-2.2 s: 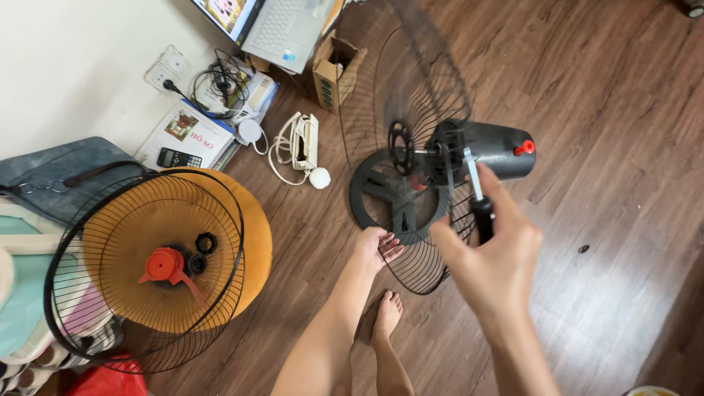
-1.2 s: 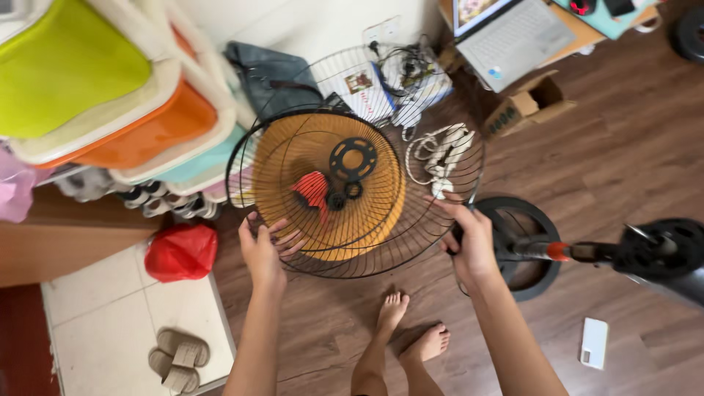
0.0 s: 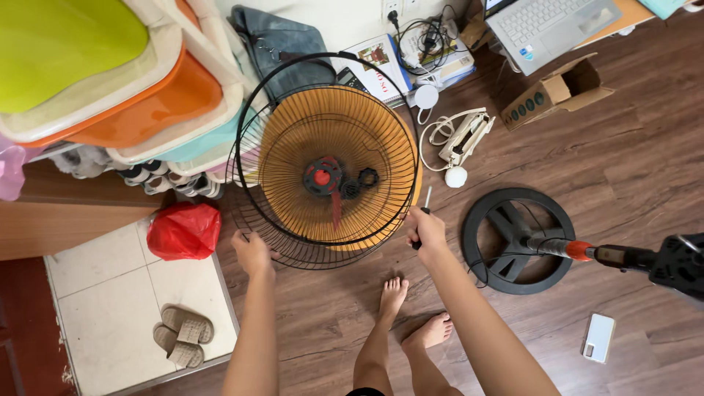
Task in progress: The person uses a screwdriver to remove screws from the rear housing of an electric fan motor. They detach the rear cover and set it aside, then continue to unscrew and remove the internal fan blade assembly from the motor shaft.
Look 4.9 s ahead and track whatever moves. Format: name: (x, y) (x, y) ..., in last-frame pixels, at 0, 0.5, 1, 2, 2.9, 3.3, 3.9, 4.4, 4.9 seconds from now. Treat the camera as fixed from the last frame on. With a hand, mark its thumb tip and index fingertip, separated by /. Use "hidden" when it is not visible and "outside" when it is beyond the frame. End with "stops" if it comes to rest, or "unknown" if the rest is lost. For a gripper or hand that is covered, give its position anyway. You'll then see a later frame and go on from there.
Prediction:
black wire rear fan grille with ring hub: (323, 177) (319, 182) (322, 184) (352, 170) stops
black wire front fan grille with red cap: (324, 172) (324, 172) (331, 177) (351, 169) stops
black-handled screwdriver: (424, 216) (424, 220) (439, 221) (691, 356) (612, 298) (587, 306) (637, 288) (669, 294) (673, 284)
black pedestal fan motor with red knob: (682, 267) (682, 267) (682, 267) (682, 267) outside outside outside outside outside
left hand: (254, 233)/(243, 229) (256, 235)/(234, 239) (276, 216)/(246, 207) (607, 305)/(604, 313) (617, 311)/(595, 313) (599, 316)/(574, 318) (641, 302)/(624, 305) (670, 301)/(647, 299) (669, 289)/(653, 283)
right hand: (413, 209)/(411, 214) (414, 216)/(410, 215) (431, 215)/(425, 212) (694, 346)/(676, 329) (639, 333)/outside (665, 337)/outside (701, 332)/outside outside outside

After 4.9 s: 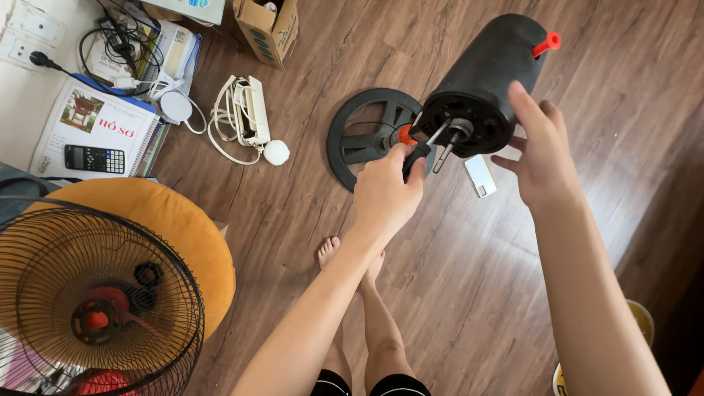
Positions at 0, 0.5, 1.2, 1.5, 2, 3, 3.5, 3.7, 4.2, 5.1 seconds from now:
left hand: (421, 160)/(414, 156) (425, 158)/(416, 152) (433, 149)/(422, 159) (416, 144)/(427, 164) (429, 150)/(414, 157) (415, 142)/(426, 163) (431, 149)/(418, 160) (425, 145)/(425, 166) (428, 143)/(427, 163) (416, 136)/(426, 164)
right hand: (516, 93)/(541, 101) (489, 73)/(507, 97) (488, 76)/(511, 98) (486, 75)/(513, 95) (486, 77)/(514, 96) (485, 75)/(511, 95) (484, 76)/(511, 94) stops

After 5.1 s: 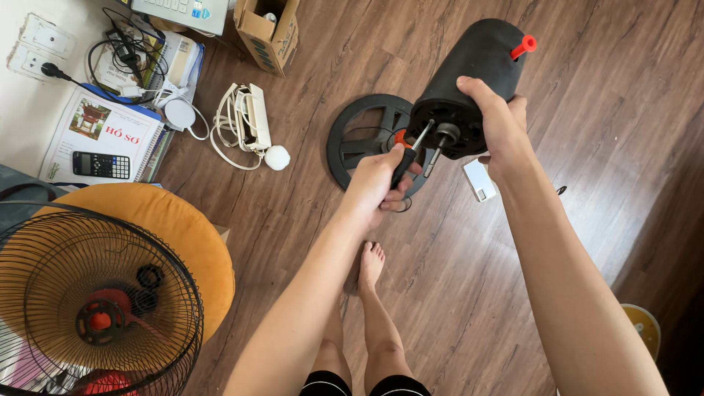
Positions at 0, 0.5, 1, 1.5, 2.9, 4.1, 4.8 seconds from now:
black pedestal fan motor with red knob: (470, 89) (469, 90) (471, 90) (471, 91) (474, 92) (475, 93) (488, 92)
left hand: (404, 144)/(415, 171) (411, 159)/(394, 161) (411, 164)/(395, 162) (408, 152)/(407, 172) (416, 161)/(397, 161) (409, 155)/(403, 164) (415, 152)/(409, 161)
right hand: (464, 82)/(499, 97) (463, 84)/(499, 97) (464, 84)/(501, 98) (464, 85)/(500, 98) (467, 85)/(502, 102) (472, 89)/(506, 100) (441, 150)/(416, 123)

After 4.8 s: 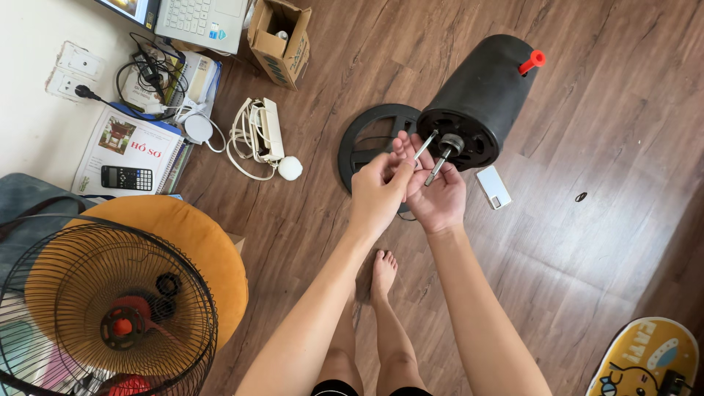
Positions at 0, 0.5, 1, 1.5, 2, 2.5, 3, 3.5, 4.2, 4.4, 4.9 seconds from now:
left hand: (412, 162)/(408, 171) (402, 164)/(399, 175) (412, 172)/(399, 170) (410, 173)/(398, 166) (417, 170)/(402, 167) (415, 166)/(399, 166) (409, 175)/(396, 169) (420, 168)/(405, 158) (419, 165)/(407, 158) (419, 166)/(405, 158) (420, 164)/(406, 153)
right hand: (441, 160)/(415, 135) (443, 159)/(424, 129) (443, 158)/(424, 128) (443, 158)/(424, 128) (444, 158)/(427, 128) (449, 157)/(427, 129) (452, 154)/(436, 134) (448, 150)/(439, 137) stops

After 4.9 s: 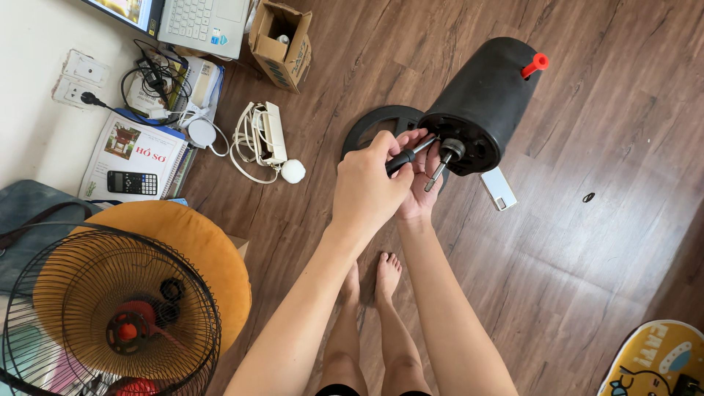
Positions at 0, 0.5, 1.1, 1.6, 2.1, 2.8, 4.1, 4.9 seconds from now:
black-handled screwdriver: (410, 154) (413, 147) (392, 151) (432, 164) (431, 161) (436, 158) (420, 166) (417, 171)
black pedestal fan motor with red knob: (481, 105) (481, 105) (481, 105) (481, 105) (469, 100) (468, 99) (466, 100) (459, 101)
left hand: (409, 164)/(395, 154) (410, 157)/(402, 144) (392, 159)/(379, 152) (432, 174)/(415, 169) (433, 173)/(418, 165) (426, 161)/(435, 177) (422, 186)/(406, 176) (424, 187)/(410, 186)
right hand: (438, 145)/(429, 137) (435, 144)/(427, 141) (425, 170)/(419, 162) (487, 164)/(463, 177) (487, 120)/(481, 156) (478, 110)/(469, 149) (476, 110)/(472, 159) (469, 111)/(459, 160)

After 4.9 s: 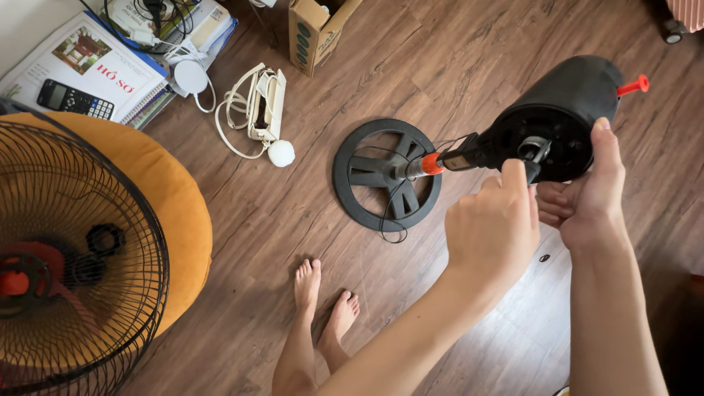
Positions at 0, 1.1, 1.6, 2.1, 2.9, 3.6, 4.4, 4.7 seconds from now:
black-handled screwdriver: (530, 168) (534, 170) (523, 202) (532, 195) (540, 196) (545, 198) (530, 194) (518, 193)
black pedestal fan motor with red knob: (557, 119) (549, 123) (552, 120) (557, 118) (572, 115) (574, 115) (575, 111) (575, 109)
left hand: (532, 190)/(513, 186) (536, 184)/(518, 195) (524, 216)/(520, 227) (533, 211)/(521, 213) (540, 214)/(527, 213) (545, 214)/(531, 213) (530, 203)/(520, 207) (500, 202)/(510, 213)
right hand: (605, 120)/(564, 176) (577, 102)/(584, 144) (583, 100)/(588, 144) (586, 98)/(593, 143) (592, 100)/(587, 155) (591, 101)/(580, 155) (591, 102)/(576, 146) (588, 102)/(575, 148)

